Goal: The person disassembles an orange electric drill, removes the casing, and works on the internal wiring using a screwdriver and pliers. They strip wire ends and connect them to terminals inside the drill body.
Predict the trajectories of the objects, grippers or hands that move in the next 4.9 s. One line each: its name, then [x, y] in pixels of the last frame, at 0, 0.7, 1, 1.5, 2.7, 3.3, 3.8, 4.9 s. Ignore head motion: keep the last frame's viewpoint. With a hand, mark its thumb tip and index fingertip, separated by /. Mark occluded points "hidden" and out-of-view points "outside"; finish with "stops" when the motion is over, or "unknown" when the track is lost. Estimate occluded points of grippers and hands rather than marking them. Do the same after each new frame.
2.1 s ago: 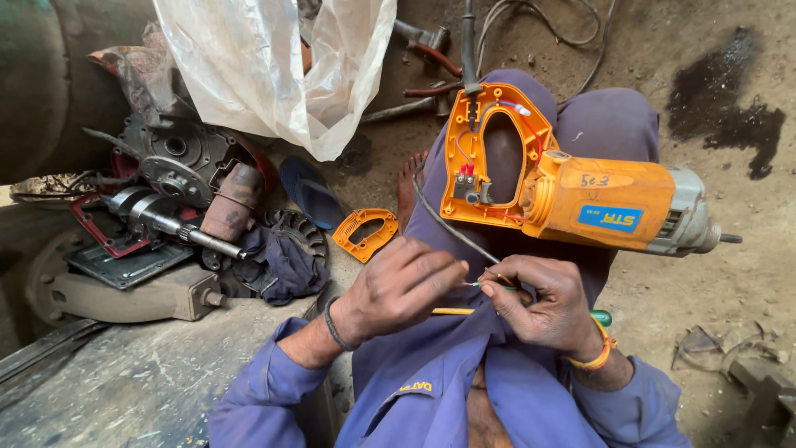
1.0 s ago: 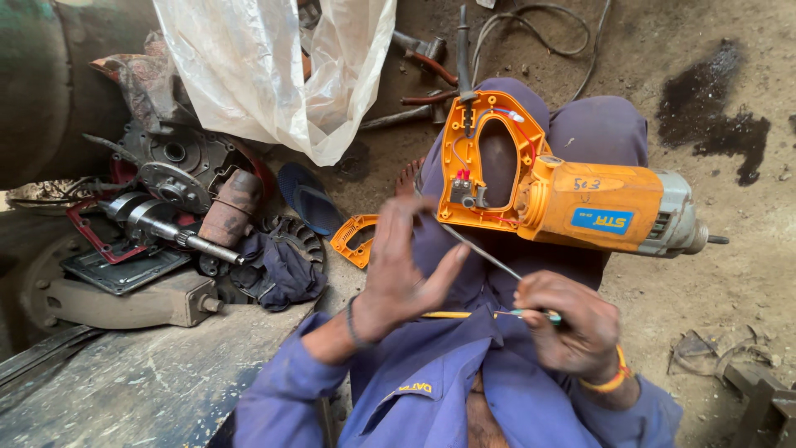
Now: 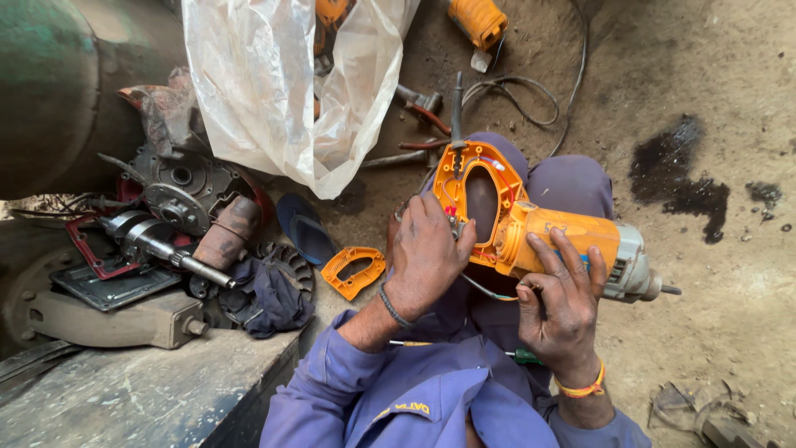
grey power cable with stripped ends: [479, 287] [485, 289] [485, 290] [481, 289] [467, 288] [362, 236] [374, 221] [389, 224]
left hand: [473, 226]/[438, 208] [483, 228]/[446, 208] [484, 227]/[446, 206] [483, 226]/[446, 204] [452, 249]/[424, 210] [421, 255]/[419, 253] [437, 250]/[431, 226] [457, 242]/[454, 223]
right hand: [520, 281]/[528, 283] [526, 278]/[535, 283] [525, 279]/[534, 283] [524, 280]/[533, 283] [511, 304]/[521, 303] [594, 275]/[610, 263] [552, 255]/[584, 232] [568, 236]/[583, 222]

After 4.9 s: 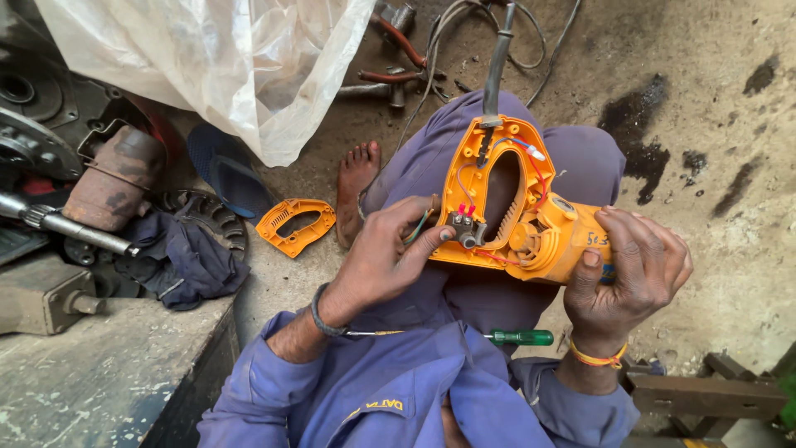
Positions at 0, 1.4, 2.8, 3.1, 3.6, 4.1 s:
orange electric drill: [547, 236] [546, 224] [528, 286] [527, 285] [513, 299] [511, 294]
grey power cable with stripped ends: [363, 203] [402, 210] [381, 214] [384, 217] [386, 217] [391, 221]
left hand: [449, 231]/[445, 205] [442, 219]/[448, 195] [401, 289]/[448, 263] [403, 288]/[449, 266] [390, 288]/[446, 277] [402, 287]/[455, 272]
right hand: [588, 243]/[596, 219] [531, 264]/[540, 178] [509, 326]/[557, 249] [508, 325]/[558, 250] [516, 320]/[557, 324] [509, 323]/[550, 283]

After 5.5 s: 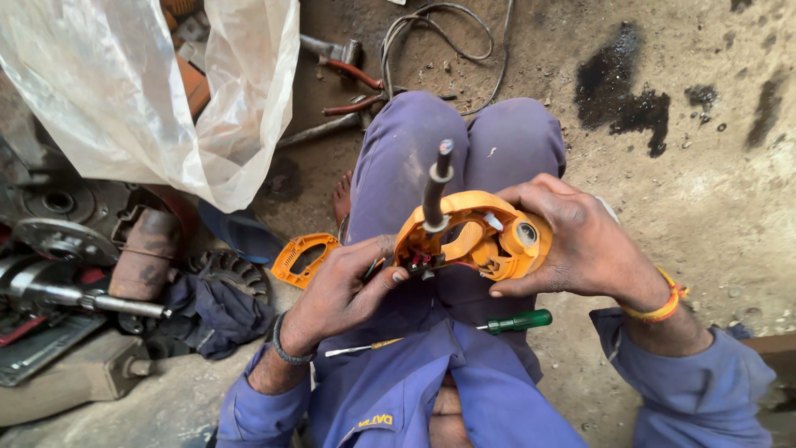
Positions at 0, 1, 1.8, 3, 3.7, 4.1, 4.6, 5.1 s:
orange electric drill: [504, 236] [491, 276] [487, 274] [503, 245] [474, 219] [469, 206] stops
grey power cable with stripped ends: [342, 230] [350, 238] [356, 245] [419, 62] [346, 250] [358, 250] [325, 261] [306, 275]
left hand: [407, 278]/[412, 246] [404, 293]/[419, 261] [419, 317]/[425, 289] [423, 278]/[419, 230] [391, 256]/[377, 240] [393, 245]/[378, 230] [373, 254]/[347, 258] [345, 261]/[331, 272]
right hand: [498, 289]/[494, 204] [478, 287]/[512, 235] [502, 315]/[483, 241] [498, 293]/[485, 214] [490, 259]/[475, 189] [476, 218]/[488, 169] [550, 257]/[564, 210] [602, 331]/[607, 302]

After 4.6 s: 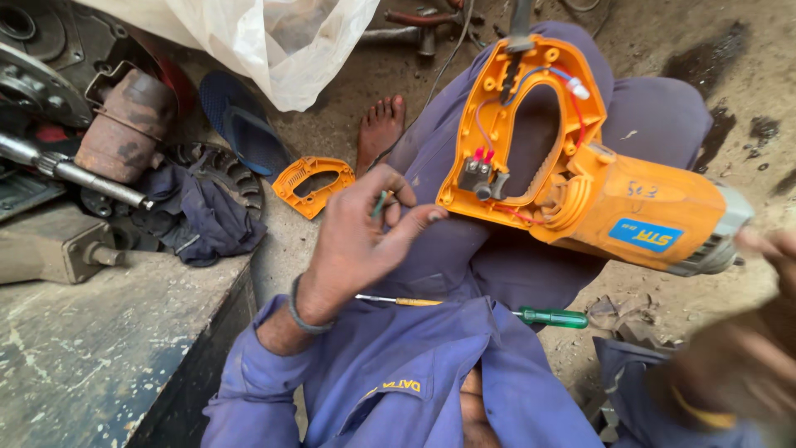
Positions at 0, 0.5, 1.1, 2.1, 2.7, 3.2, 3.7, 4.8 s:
orange electric drill: [591, 193] [591, 193] [584, 191] [587, 192] [584, 186] [582, 186] [584, 186] [558, 208]
grey power cable with stripped ends: [378, 205] [350, 214] [363, 188] [375, 171] [362, 183] [363, 184] [363, 180] [442, 17]
left hand: [439, 213]/[404, 208] [401, 211]/[378, 219] [429, 213]/[415, 223] [433, 205]/[421, 213] [439, 204]/[427, 208] [439, 204]/[429, 208] [437, 202]/[427, 207] [495, 142]/[449, 81]
right hand: [698, 290]/[726, 239] [708, 377]/[716, 346] [603, 233]/[617, 235] [581, 230]/[601, 232] [587, 223]/[607, 227] [588, 224]/[606, 227] [587, 223]/[607, 226] [573, 88]/[586, 65]

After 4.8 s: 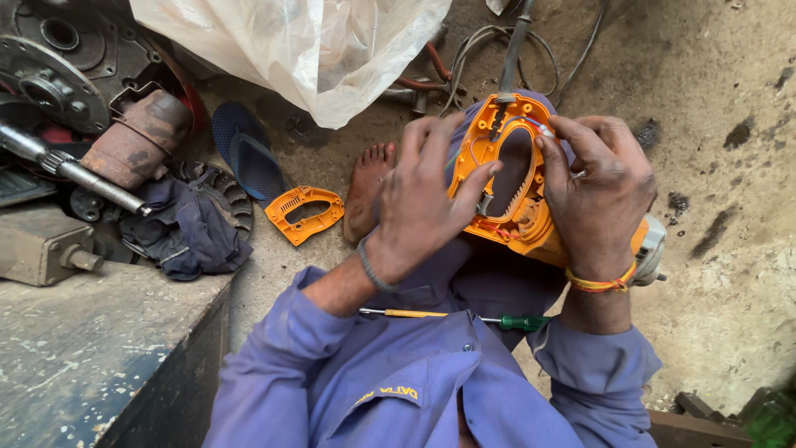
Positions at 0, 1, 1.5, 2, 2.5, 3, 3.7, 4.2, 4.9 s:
grey power cable with stripped ends: [456, 77] [389, 177] [385, 177] [380, 178] [382, 179] [394, 175] stops
left hand: [488, 170]/[457, 122] [490, 155]/[474, 113] [492, 155]/[475, 112] [493, 153]/[475, 110] [492, 151]/[475, 110] [500, 161]/[502, 138] [508, 150]/[497, 138] stops
right hand: [545, 137]/[555, 121] [545, 135]/[546, 125] [548, 129]/[550, 125] [549, 129]/[548, 125] [554, 133]/[540, 133] [523, 160]/[544, 124] [527, 154]/[537, 145] [540, 139]/[540, 132] [549, 138]/[536, 131]

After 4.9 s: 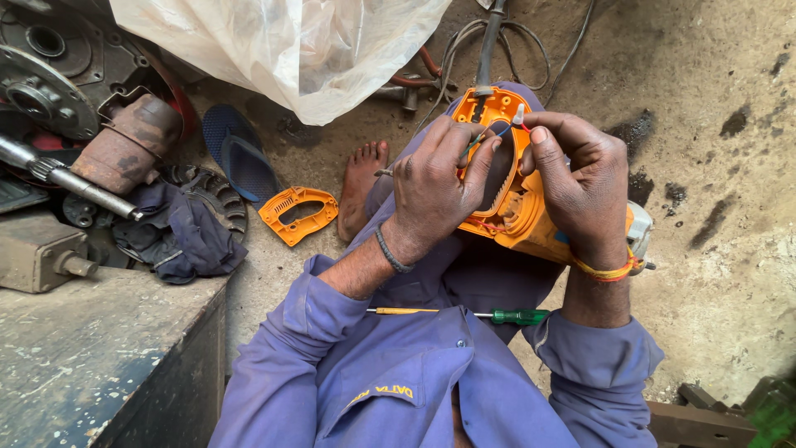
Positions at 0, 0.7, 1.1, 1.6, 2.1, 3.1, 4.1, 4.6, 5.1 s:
orange electric drill: [527, 219] [525, 224] [524, 228] [516, 223] [522, 217] [529, 218] [570, 222] [563, 218] [562, 217]
grey power cable with stripped ends: [382, 172] [456, 67] [458, 150] [345, 188] [338, 197] [504, 54] stops
red-handled pliers: [424, 73] [424, 73] [424, 73] [424, 73] [424, 73] [411, 69] [380, 155] stops
left hand: [495, 143]/[481, 135] [492, 149]/[504, 117] [498, 146]/[508, 126] [328, 102]/[343, 111] [305, 181]/[295, 171] [417, 76]/[410, 47] [349, 206]/[371, 171] [323, 200]/[361, 162] [331, 200]/[363, 164]
right hand: [534, 131]/[521, 124] [509, 146]/[510, 129] [499, 153]/[498, 133] [505, 144]/[505, 140] [513, 149]/[510, 139] [517, 156]/[513, 147] [476, 162]/[478, 149] [475, 160]/[479, 154] [476, 162]/[479, 157]

